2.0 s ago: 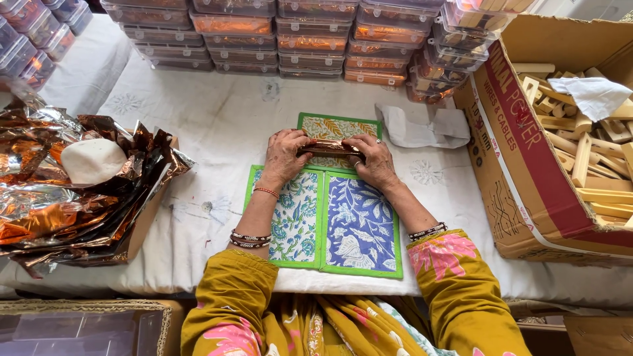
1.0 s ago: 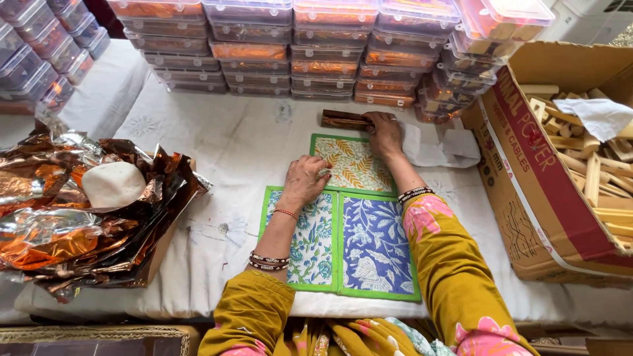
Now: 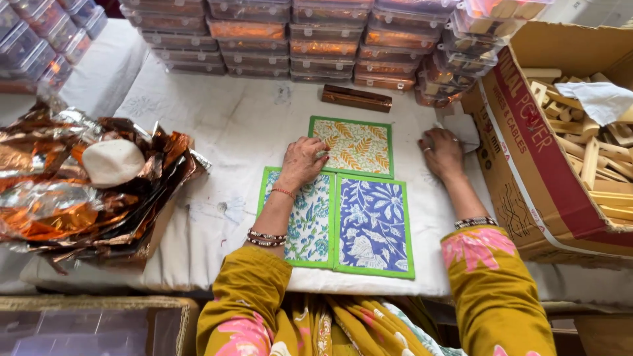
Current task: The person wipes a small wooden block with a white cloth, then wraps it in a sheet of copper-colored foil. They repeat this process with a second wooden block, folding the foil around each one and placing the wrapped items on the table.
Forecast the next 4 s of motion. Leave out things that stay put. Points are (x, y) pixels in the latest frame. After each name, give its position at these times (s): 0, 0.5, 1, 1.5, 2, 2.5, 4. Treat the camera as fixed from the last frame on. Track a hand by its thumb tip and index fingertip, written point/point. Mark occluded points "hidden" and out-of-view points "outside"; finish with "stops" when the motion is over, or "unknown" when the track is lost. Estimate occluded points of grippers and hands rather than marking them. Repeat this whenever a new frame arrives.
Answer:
copper and silver foil sheet: hidden hidden hidden (21, 165) (24, 161) (18, 166) (321, 168)
left hand: (327, 158)/(327, 150) (327, 159)/(329, 153) (310, 158)/(309, 146) (52, 187)/(63, 158) (33, 196)/(30, 196) (62, 196)/(56, 194) (367, 175)/(374, 170)

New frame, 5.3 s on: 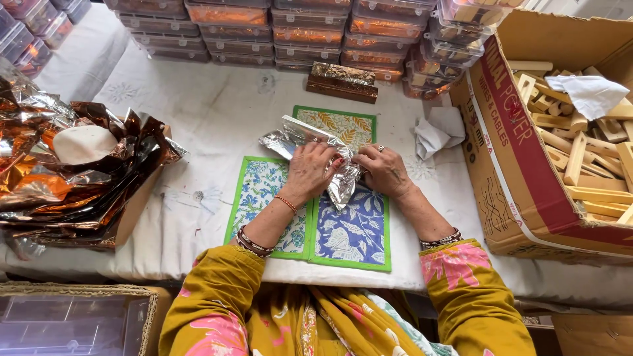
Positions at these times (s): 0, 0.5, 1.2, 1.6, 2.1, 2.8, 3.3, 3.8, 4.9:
copper and silver foil sheet: (318, 156) (331, 151) (325, 158) (324, 153) (314, 147) (317, 157) (342, 134) (332, 132) (334, 133)
left hand: (342, 163)/(336, 153) (323, 160)/(320, 134) (337, 176)/(331, 148) (324, 159)/(319, 138) (347, 181)/(345, 151) (323, 163)/(314, 137) (330, 154)/(327, 129) (338, 177)/(332, 146) (340, 176)/(342, 153)
right hand: (365, 167)/(355, 159) (374, 152)/(370, 149) (355, 167)/(355, 161) (358, 160)/(358, 150) (347, 174)/(346, 148) (339, 183)/(332, 157) (350, 165)/(357, 147) (342, 176)/(340, 151) (353, 166)/(356, 145)

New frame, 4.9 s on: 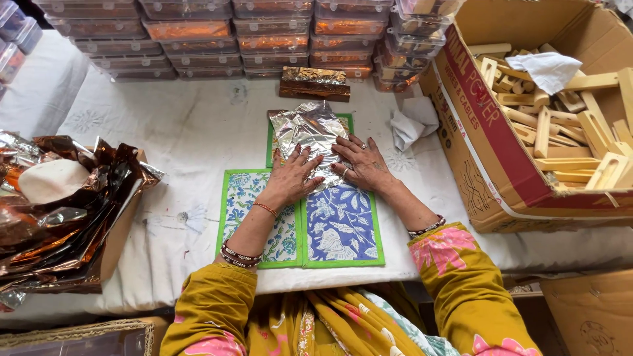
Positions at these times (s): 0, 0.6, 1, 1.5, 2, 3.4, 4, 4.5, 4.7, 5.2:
right hand: (334, 167)/(334, 145) (497, 75)/(514, 57) (492, 109)/(494, 92) (465, 110)/(471, 108) (466, 102)/(474, 104) (512, 51)/(519, 52) (502, 93)/(531, 79) (474, 110)/(476, 117) (469, 109)/(472, 114) (466, 108)/(471, 107)

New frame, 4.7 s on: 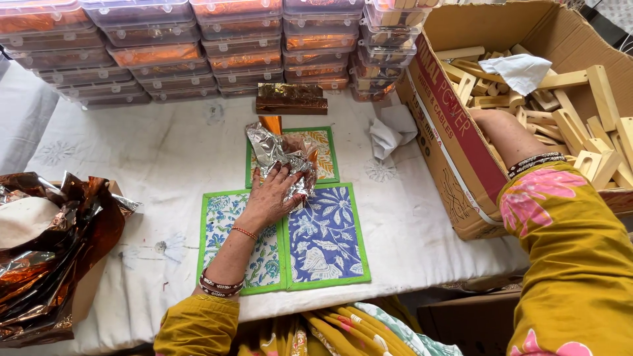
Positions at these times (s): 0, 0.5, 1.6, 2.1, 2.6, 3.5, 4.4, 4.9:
bunch of wooden blocks: hidden hidden (482, 86) (491, 79) (520, 33) (293, 147) (309, 164) (303, 171)
left hand: (302, 196)/(300, 171) (302, 196)/(301, 171) (304, 196)/(302, 172) (305, 196)/(303, 173) (306, 197)/(304, 174) (303, 197)/(297, 190) (282, 181)/(283, 163) (286, 195)/(284, 156)
right hand: (446, 117)/(450, 120) (443, 116)/(449, 113) (475, 89)/(478, 88) (483, 78)/(487, 75) (523, 52)/(529, 46) (308, 157)/(307, 156) (313, 172)/(300, 155) (301, 189)/(286, 161)

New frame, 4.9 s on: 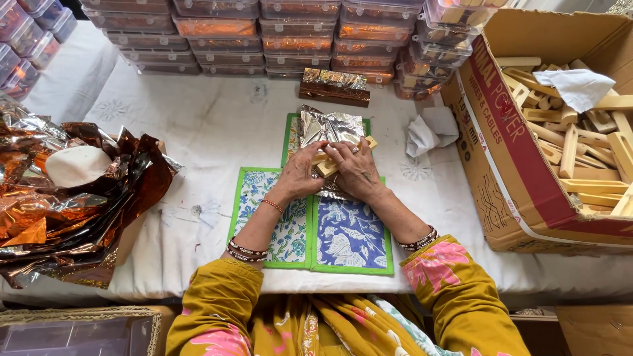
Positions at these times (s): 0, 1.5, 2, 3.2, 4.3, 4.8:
copper and silver foil sheet: (330, 136) (330, 136) (330, 136) (318, 134) (319, 129) (319, 128)
bunch of wooden blocks: (340, 157) (326, 157) (327, 159) (319, 161) (324, 158) (332, 159)
left hand: (321, 178)/(324, 139) (324, 165)/(317, 151) (322, 173)/(321, 150) (283, 130)/(295, 127) (326, 186)/(331, 172) (327, 172)/(324, 161)

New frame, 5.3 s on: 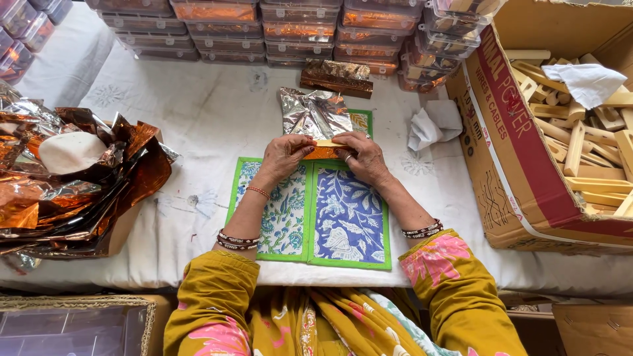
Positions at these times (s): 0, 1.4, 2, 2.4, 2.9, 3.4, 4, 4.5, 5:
copper and silver foil sheet: (315, 119) (320, 117) (318, 120) (322, 128) (318, 117) (320, 126) (321, 137) (325, 139) (329, 142)
right hand: (337, 153)/(334, 140) (342, 138)/(340, 136) (353, 137)/(354, 135) (341, 147)/(339, 137) (344, 141)/(339, 134) (347, 134)/(347, 134) (341, 149)/(341, 137) (349, 130)/(362, 108) (363, 125)/(356, 127)

